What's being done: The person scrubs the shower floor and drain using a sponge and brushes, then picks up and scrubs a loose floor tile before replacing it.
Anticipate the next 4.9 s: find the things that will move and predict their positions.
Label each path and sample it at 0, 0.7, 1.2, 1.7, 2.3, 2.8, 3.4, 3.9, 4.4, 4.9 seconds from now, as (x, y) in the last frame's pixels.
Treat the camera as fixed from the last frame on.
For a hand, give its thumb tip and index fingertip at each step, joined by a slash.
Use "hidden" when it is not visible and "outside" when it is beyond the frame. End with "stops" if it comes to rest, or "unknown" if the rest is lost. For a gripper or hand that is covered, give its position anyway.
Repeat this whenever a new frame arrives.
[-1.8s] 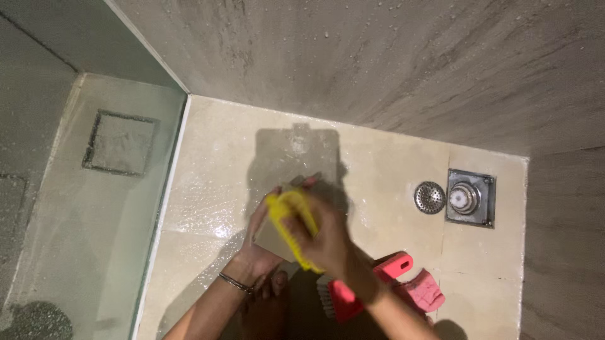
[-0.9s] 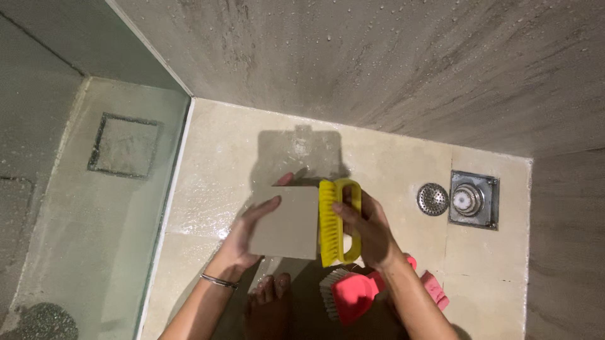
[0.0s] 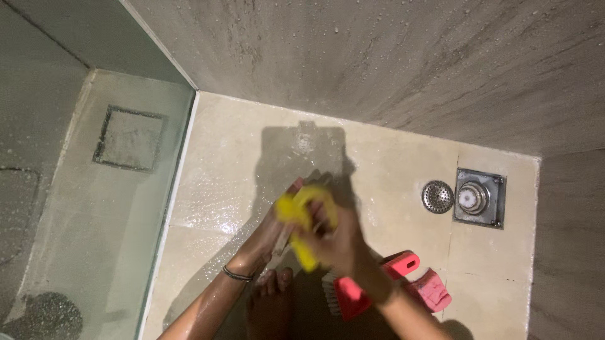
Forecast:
square beige tile: (285, 231) (281, 246) (291, 224) (286, 197) (286, 207) (292, 230) (271, 212) (228, 220) (230, 208) (233, 204)
yellow scrub brush: (304, 225) (302, 235) (300, 240) (302, 240) (310, 240) (326, 225) (283, 233) (323, 202) (359, 141) (364, 129)
left hand: (298, 193)/(311, 181) (306, 198)/(318, 187) (306, 199)/(309, 181) (283, 171)/(293, 167) (286, 172)/(300, 181) (296, 194)/(313, 197) (259, 187)/(292, 193) (223, 208)/(230, 190) (237, 193)/(210, 182) (239, 192)/(213, 182)
right hand: (290, 224)/(294, 197) (289, 237)/(294, 203) (284, 243)/(291, 216) (282, 239)/(293, 215) (290, 237)/(302, 219) (312, 212)/(317, 205) (272, 229)/(287, 208) (326, 214)/(326, 188) (361, 146)/(360, 132) (373, 132)/(367, 119)

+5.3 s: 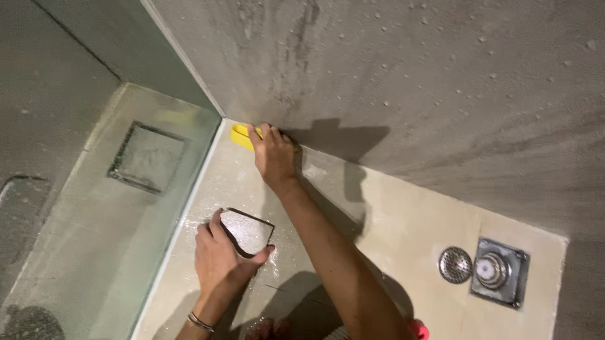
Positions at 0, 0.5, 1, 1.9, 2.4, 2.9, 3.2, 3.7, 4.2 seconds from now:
square beige tile: (244, 234) (249, 237) (271, 252) (299, 216) (277, 184) stops
yellow scrub brush: (253, 138) (228, 157) (217, 173) (513, 238) (468, 213) (416, 209) (405, 196) outside outside
left hand: (269, 252)/(215, 210) (271, 255)/(217, 217) (288, 280)/(245, 231) (315, 254)/(314, 199) (324, 240)/(327, 204) (302, 229)/(274, 186) (298, 229)/(275, 189) (302, 231)/(275, 192) (332, 255)/(339, 230)
right hand: (260, 144)/(252, 126) (236, 159)/(228, 148) (234, 171)/(235, 167) (514, 251)/(519, 233) (463, 222)/(463, 204) (406, 216)/(409, 204) (407, 200)/(404, 198) outside outside

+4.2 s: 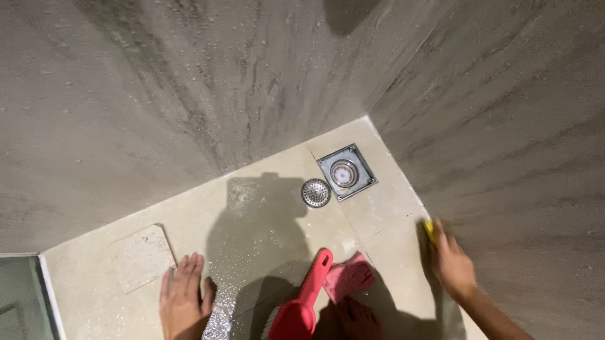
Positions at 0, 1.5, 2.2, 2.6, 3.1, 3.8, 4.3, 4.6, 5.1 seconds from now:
yellow scrub brush: (432, 234) (283, 206) (343, 236) (397, 264) (407, 255) stops
red long-handled brush: (302, 304) (302, 304) (302, 288) (273, 260) (325, 215) (354, 226) (318, 249) (359, 215) (348, 230)
round metal drain strainer: (316, 193) (316, 193) (316, 193) (316, 193) (302, 222) (282, 264) (255, 254) (245, 247) (245, 260)
left hand: (208, 278)/(199, 255) (296, 275)/(290, 248) (312, 332)/(289, 277) (286, 307)/(257, 249) (304, 241)/(318, 214) (290, 281)/(284, 237) (258, 263)/(254, 227) (261, 262)/(249, 217) (198, 263)/(159, 235)
right hand: (442, 253)/(441, 220) (297, 208)/(277, 199) (354, 233)/(349, 217) (399, 266)/(402, 240) (338, 235)/(337, 205) (361, 226)/(364, 209) (335, 246)/(340, 228) (357, 219)/(365, 204) (363, 226)/(372, 212)

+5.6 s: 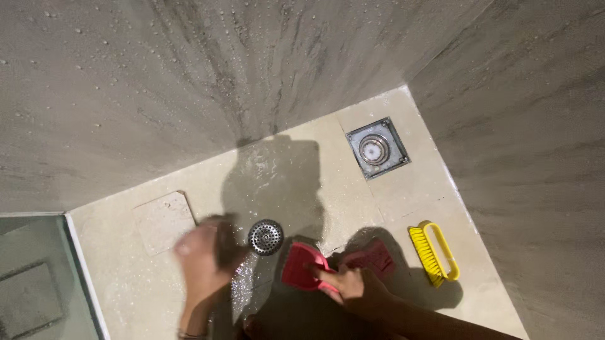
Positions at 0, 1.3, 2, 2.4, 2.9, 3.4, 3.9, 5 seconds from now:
red long-handled brush: (315, 271) (315, 219) (337, 247) (331, 238) (267, 242) (254, 244) (266, 217) (329, 242)
round metal drain strainer: (266, 237) (266, 240) (252, 242) (288, 249) (284, 254) (284, 253) (285, 252) (261, 237)
left hand: (251, 253)/(229, 222) (264, 245)/(265, 235) (263, 249)/(245, 222) (288, 274)/(289, 255) (302, 283)/(298, 256) (311, 278)/(297, 256) (308, 276)/(299, 257) (258, 237)/(258, 240)
right hand: (349, 245)/(347, 242) (320, 234)/(313, 209) (344, 250)/(338, 234) (336, 247)/(335, 209) (274, 246)/(273, 227) (263, 251)/(260, 226) (271, 220)/(268, 190) (341, 224)/(338, 222)

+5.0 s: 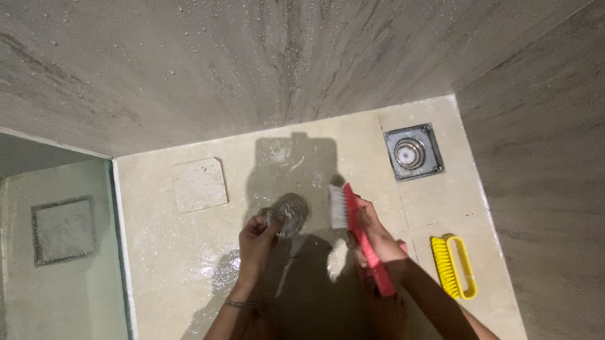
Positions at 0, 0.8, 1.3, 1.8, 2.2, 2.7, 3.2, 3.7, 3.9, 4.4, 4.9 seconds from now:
red long-handled brush: (357, 230) (351, 231) (353, 221) (355, 221) (363, 219) (363, 219) (363, 219) (357, 217) (344, 237) (339, 255) (343, 243)
round metal drain strainer: (283, 220) (292, 216) (289, 218) (305, 231) (332, 229) (392, 176) (407, 152) stops
left hand: (278, 220)/(278, 223) (294, 225)/(295, 228) (292, 225)/(291, 215) (304, 237)/(299, 223) (320, 245)/(317, 225) (325, 238)/(323, 218) (278, 235)/(282, 223) (297, 234)/(285, 210) (316, 235)/(303, 205) (321, 229)/(319, 225) (315, 236)/(310, 231)
right hand: (362, 219)/(358, 218) (351, 216)/(354, 196) (342, 220)/(352, 198) (325, 257)/(337, 207) (337, 239)/(340, 231) (400, 182)/(403, 174) (375, 229)/(386, 200) (370, 245)/(357, 226) (369, 255)/(357, 260) (354, 267)/(351, 278) (362, 252)/(364, 276)

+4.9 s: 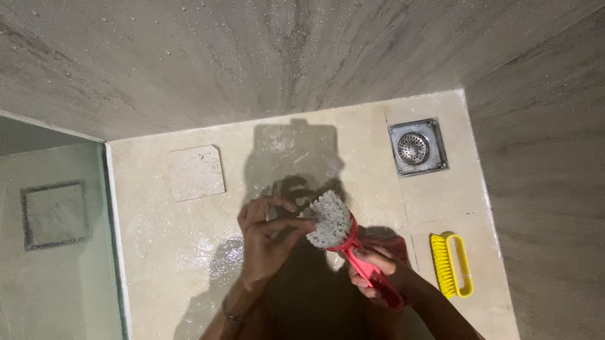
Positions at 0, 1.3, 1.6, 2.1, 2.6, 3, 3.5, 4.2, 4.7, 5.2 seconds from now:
red long-handled brush: (345, 241) (335, 232) (338, 233) (335, 240) (336, 228) (338, 225) (336, 230) (344, 221) stops
left hand: (312, 231)/(308, 225) (288, 206)/(298, 204) (306, 212)/(300, 201) (294, 210)/(293, 204) (298, 200)/(302, 199) (302, 226)/(308, 217) (309, 209)/(308, 205) (290, 191)/(297, 191) (320, 211)/(313, 186) (303, 209)/(307, 210)
right hand: (359, 248)/(360, 272) (351, 244)/(347, 262) (349, 250)/(346, 258) (345, 255)/(343, 261) (352, 241)/(348, 248) (350, 242)/(341, 236) (348, 242)/(343, 253) (356, 236)/(351, 243) (355, 240)/(346, 238) (356, 240)/(348, 239)

